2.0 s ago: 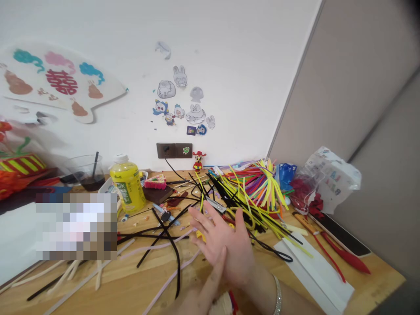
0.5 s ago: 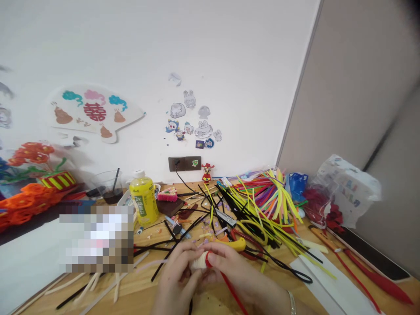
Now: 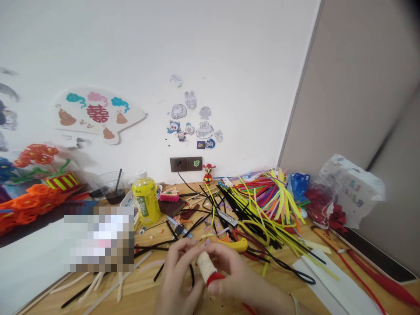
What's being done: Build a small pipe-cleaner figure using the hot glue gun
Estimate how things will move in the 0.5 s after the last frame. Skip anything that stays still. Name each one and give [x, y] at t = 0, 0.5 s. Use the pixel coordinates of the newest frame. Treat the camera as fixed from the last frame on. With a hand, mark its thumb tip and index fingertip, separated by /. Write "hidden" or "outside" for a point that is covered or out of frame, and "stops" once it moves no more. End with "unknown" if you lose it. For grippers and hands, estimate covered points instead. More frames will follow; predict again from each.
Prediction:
cream pipe-cleaner figure with red pipe cleaner wrap: [208, 269] [218, 255]
left hand: [197, 268]/[204, 251] [193, 252]/[186, 235]
right hand: [209, 296]/[199, 256] [212, 272]/[214, 241]

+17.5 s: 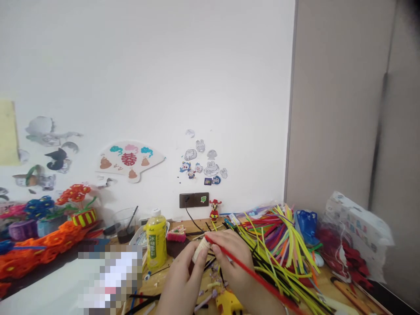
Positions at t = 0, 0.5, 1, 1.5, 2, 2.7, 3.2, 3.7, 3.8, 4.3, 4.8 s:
cream pipe-cleaner figure with red pipe cleaner wrap: [202, 249] [204, 249] [206, 266] [209, 256] [207, 250] [211, 267] [208, 261] [199, 258] [198, 258] [199, 252] [217, 274]
left hand: [209, 247]/[213, 251] [210, 253]/[213, 249] [209, 252]/[205, 271] [212, 249]/[211, 262] [212, 247]/[215, 263] [210, 259]/[212, 277] [210, 257]/[210, 273] [207, 252]/[207, 245] [206, 250]/[207, 248] [200, 242]/[202, 249] [223, 269]/[221, 279]
right hand: [215, 247]/[205, 240] [215, 245]/[206, 238] [213, 272]/[205, 259] [216, 249]/[211, 243] [219, 249]/[212, 247] [221, 275]/[211, 265] [215, 267]/[207, 252] [212, 263]/[201, 251] [212, 265]/[203, 253] [216, 287]/[197, 293] [216, 251]/[219, 261]

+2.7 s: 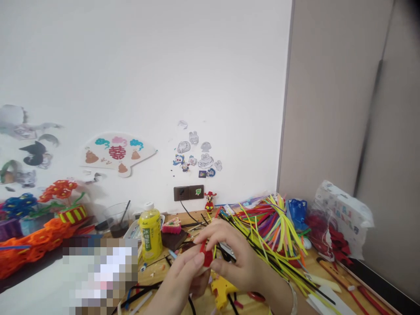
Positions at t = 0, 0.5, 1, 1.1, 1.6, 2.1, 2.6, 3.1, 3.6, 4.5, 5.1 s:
cream pipe-cleaner figure with red pipe cleaner wrap: [204, 257] [201, 252] [192, 249] [190, 250] [192, 244] [210, 263] [211, 259] [200, 259] [192, 250] [199, 250] [199, 250]
left hand: [203, 250]/[206, 266] [203, 248]/[204, 263] [199, 244]/[200, 237] [199, 242]/[200, 239] [193, 234]/[196, 241] [216, 258]/[214, 267] [217, 249]/[218, 260] [211, 250]/[203, 267] [197, 243]/[198, 243] [202, 243]/[199, 254] [200, 242]/[196, 255]
right hand: [213, 265]/[203, 256] [208, 258]/[200, 244] [206, 253]/[194, 243] [205, 255]/[196, 245] [209, 276]/[190, 283] [209, 242]/[213, 251] [206, 242]/[210, 244] [211, 241]/[211, 241] [207, 252]/[199, 255] [200, 253]/[200, 248] [205, 243]/[203, 245]

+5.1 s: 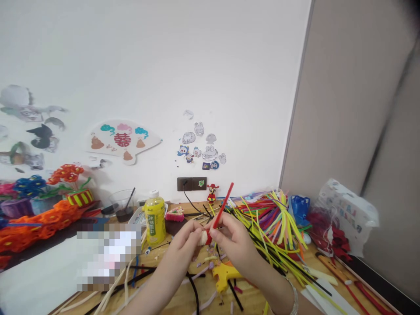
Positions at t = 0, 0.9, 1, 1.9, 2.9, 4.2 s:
left hand: [205, 230]/[202, 242] [208, 232]/[203, 246] [210, 233]/[206, 246] [207, 228]/[210, 233] [210, 231]/[208, 242] [209, 235]/[211, 234]
right hand: [210, 231]/[208, 233] [212, 237]/[211, 241] [211, 235]/[212, 238] [212, 231]/[209, 234] [212, 230]/[214, 230] [214, 229]/[218, 230]

